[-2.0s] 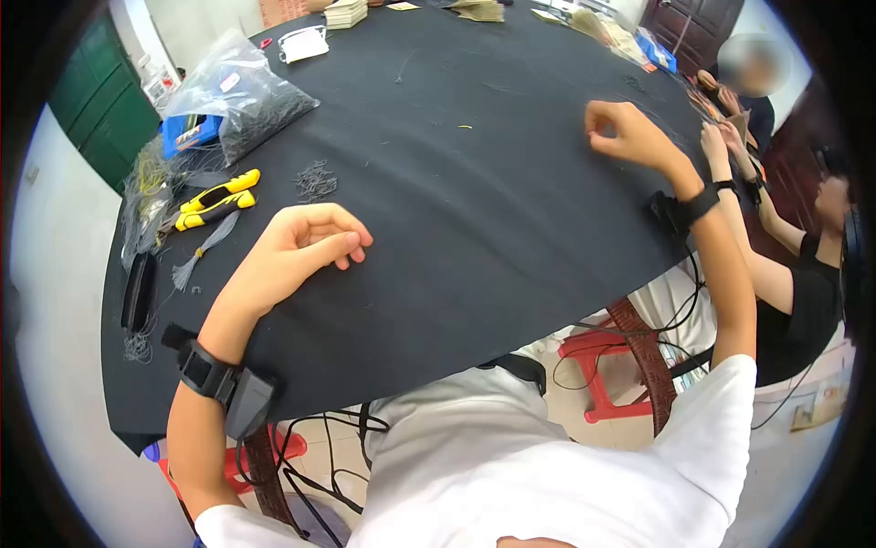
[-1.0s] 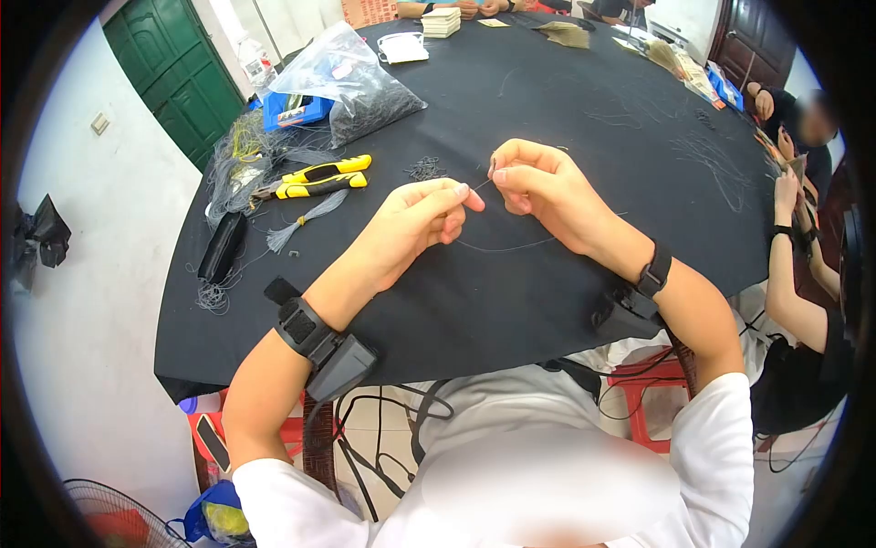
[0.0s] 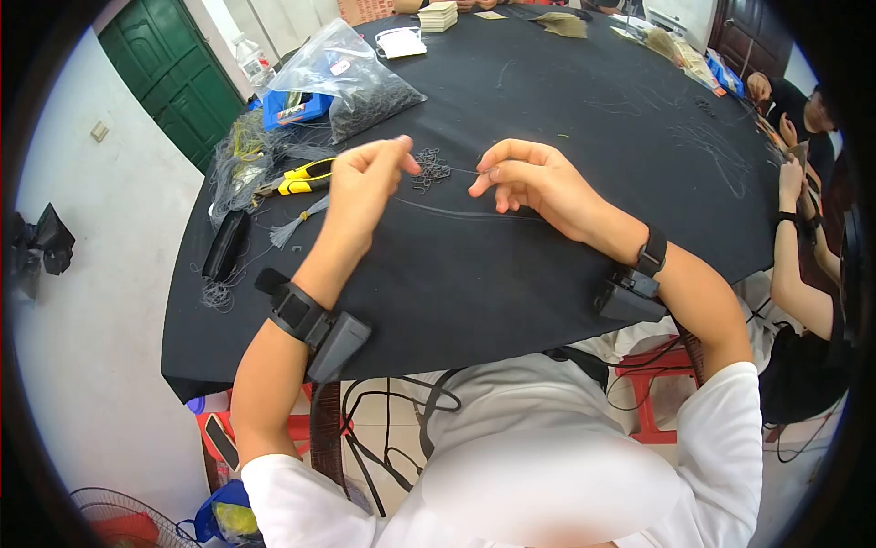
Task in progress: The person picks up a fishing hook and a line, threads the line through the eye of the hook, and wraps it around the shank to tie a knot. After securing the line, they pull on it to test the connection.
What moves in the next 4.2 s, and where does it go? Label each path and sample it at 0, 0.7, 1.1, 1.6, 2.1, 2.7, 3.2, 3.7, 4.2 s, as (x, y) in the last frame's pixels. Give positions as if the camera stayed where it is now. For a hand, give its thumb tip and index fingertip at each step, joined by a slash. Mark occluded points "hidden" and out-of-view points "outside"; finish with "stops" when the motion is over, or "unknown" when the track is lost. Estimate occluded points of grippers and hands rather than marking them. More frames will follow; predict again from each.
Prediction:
thin gray fishing line: (445, 212) (430, 209) (425, 226) (431, 217) (434, 226) (439, 229) stops
left hand: (406, 139)/(412, 171) (400, 180)/(402, 173) (405, 189)/(405, 183) (404, 160)/(398, 161) (413, 168)/(410, 169) (425, 196)/(420, 198) stops
right hand: (495, 172)/(483, 171) (493, 168)/(480, 180) (492, 170)/(481, 181) (489, 169)/(479, 183) (488, 171)/(478, 186) stops

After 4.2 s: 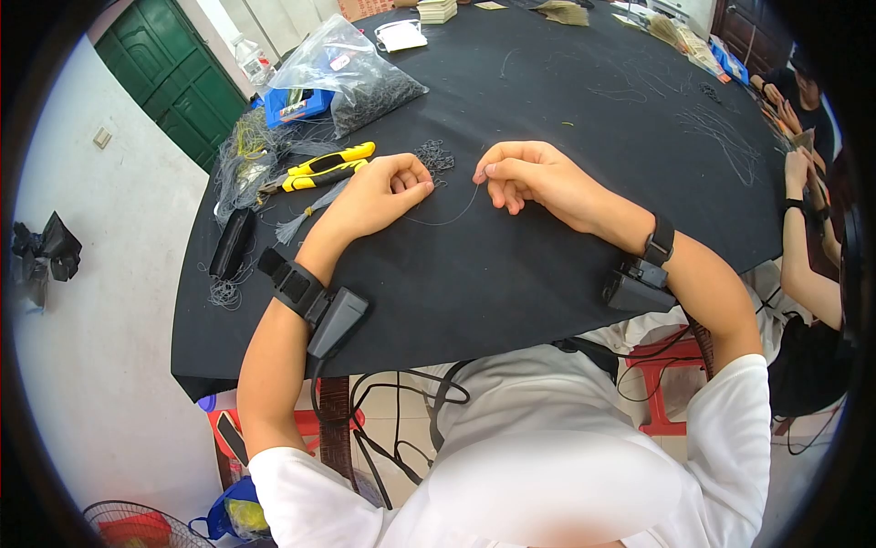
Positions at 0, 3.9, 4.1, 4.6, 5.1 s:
left hand: (430, 189)/(424, 189) (430, 190)/(424, 189) (433, 192)/(426, 187) (432, 177)/(427, 174) (433, 157)/(436, 149)

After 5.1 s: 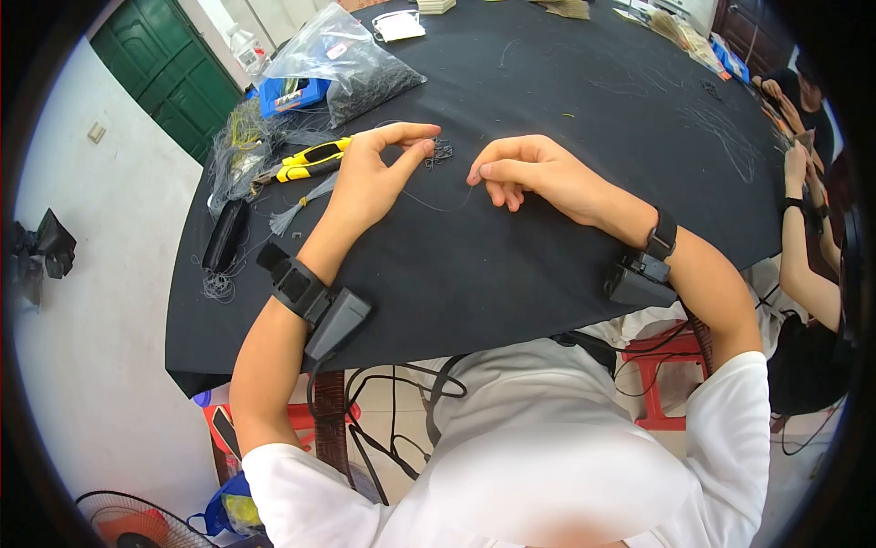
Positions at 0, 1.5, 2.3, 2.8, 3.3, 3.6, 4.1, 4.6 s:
thin gray fishing line: (441, 210) (442, 212) (438, 208) (434, 209) (430, 210) (399, 201) (428, 203) (469, 152)
small dark fishing hook: hidden hidden hidden (415, 148) (412, 133) (371, 86) (468, 149) (468, 153)
left hand: (431, 146)/(434, 138) (425, 173)/(421, 168) (419, 151)/(423, 143) (404, 154)/(406, 145) (400, 138)/(401, 128) (375, 103)/(372, 93) (461, 158)/(461, 149) (461, 160)/(464, 154)

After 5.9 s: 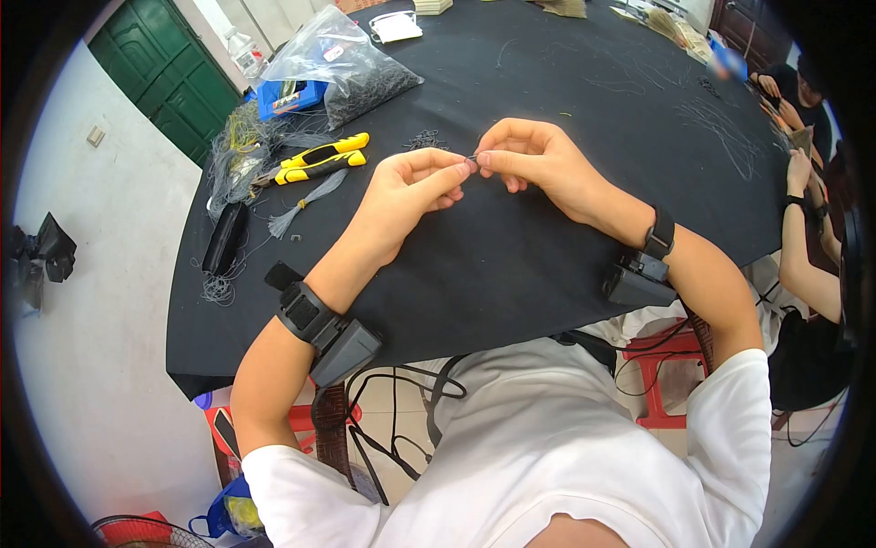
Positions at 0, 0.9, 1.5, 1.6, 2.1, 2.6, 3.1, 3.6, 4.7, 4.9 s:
small dark fishing hook: (472, 159) (473, 162) (472, 166) (473, 165) (471, 164) (469, 166) (473, 166) (470, 164) (491, 159) (480, 153)
left hand: (468, 170)/(474, 169) (466, 167)/(464, 169) (465, 168)/(465, 168) (466, 168)/(467, 169) (456, 171)/(455, 171) (461, 168)/(462, 167) (467, 169)/(469, 167) (461, 162)/(463, 162) (465, 145)/(485, 148) (458, 137)/(468, 143)
right hand: (487, 158)/(479, 159) (485, 165)/(479, 166) (481, 168)/(479, 169) (482, 167)/(480, 168) (478, 166)/(473, 169) (482, 165)/(480, 171) (481, 166)/(481, 172) (481, 165)/(479, 170) (467, 214)/(449, 205) (468, 216)/(451, 207)

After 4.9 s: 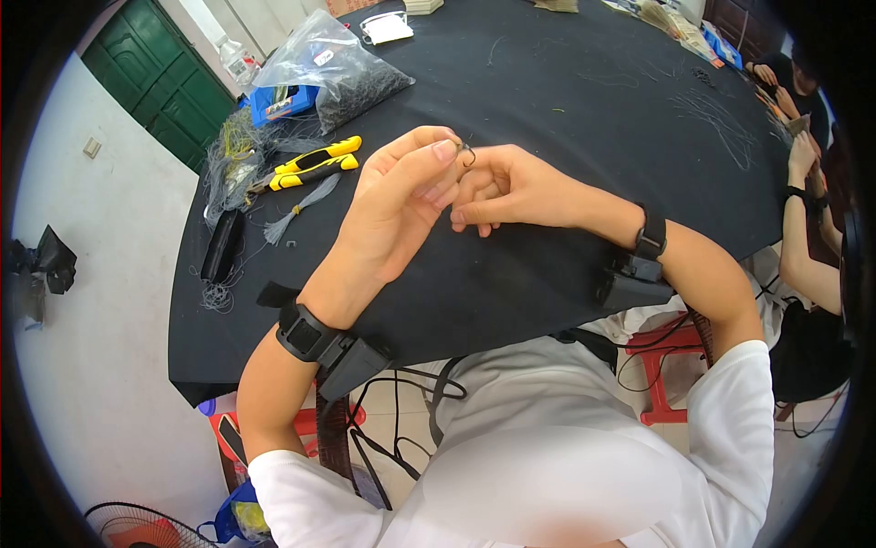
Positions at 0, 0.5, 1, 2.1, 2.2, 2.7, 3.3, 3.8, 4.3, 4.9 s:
thin gray fishing line: hidden hidden (492, 158) (463, 133) (463, 136) (458, 143) (458, 187) (458, 187) (454, 201) (450, 191)
small dark fishing hook: (468, 155) (478, 168) (506, 207) (442, 142) (443, 142) (447, 145) (458, 150) (460, 152) (458, 152) (454, 149)
left hand: (445, 140)/(456, 145) (455, 161)/(470, 156) (492, 202)/(499, 204) (432, 149)/(435, 134) (431, 149)/(433, 134) (437, 153)/(438, 139) (445, 160)/(446, 143) stops
right hand: (460, 218)/(444, 209) (469, 163)/(459, 164) (514, 114)/(503, 98) (485, 153)/(465, 151) (484, 156)/(464, 155) (480, 160)/(463, 159) (482, 152)/(468, 152) (481, 149)/(467, 149) (467, 179)/(466, 181) (478, 177)/(481, 175)

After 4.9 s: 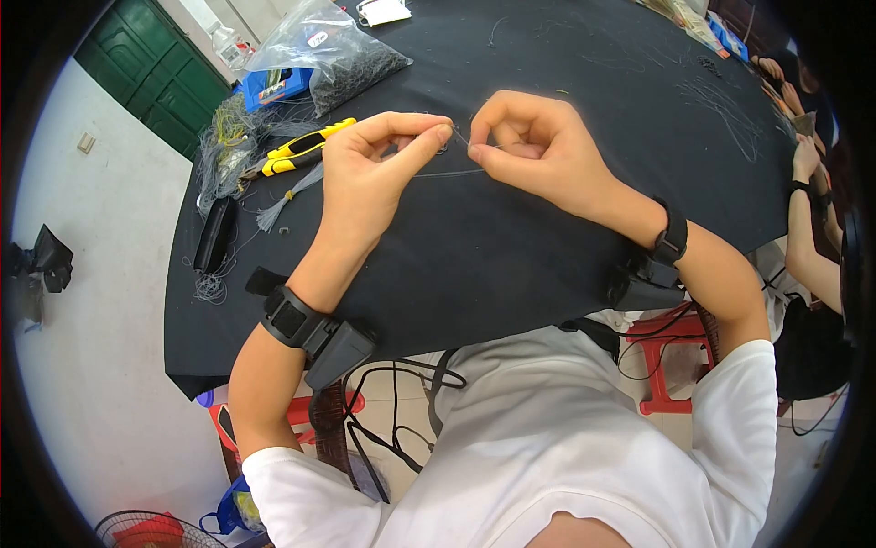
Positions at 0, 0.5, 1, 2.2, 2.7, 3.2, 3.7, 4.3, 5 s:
thin gray fishing line: (449, 173) (456, 161) (483, 163) (499, 143) (468, 169) (442, 184) (495, 159) (462, 183) (440, 191)
small dark fishing hook: (453, 127) (459, 133) (475, 140) (488, 156) (479, 150) (463, 138) (489, 164) (481, 163) (474, 152)
left hand: (443, 133)/(445, 121) (449, 139)/(450, 127) (458, 154)/(464, 139) (476, 162)/(477, 148) (461, 153)/(465, 140) (451, 138)/(453, 126) (478, 167)/(481, 158) (468, 155)/(473, 145) (454, 144)/(459, 127)
right hand: (479, 157)/(483, 155) (483, 150)/(485, 143) (485, 123)/(483, 123) (490, 115)/(489, 108) (474, 147)/(476, 147) (472, 188)/(485, 185) (486, 135)/(487, 126) (467, 167)/(469, 170) (466, 192)/(481, 190)

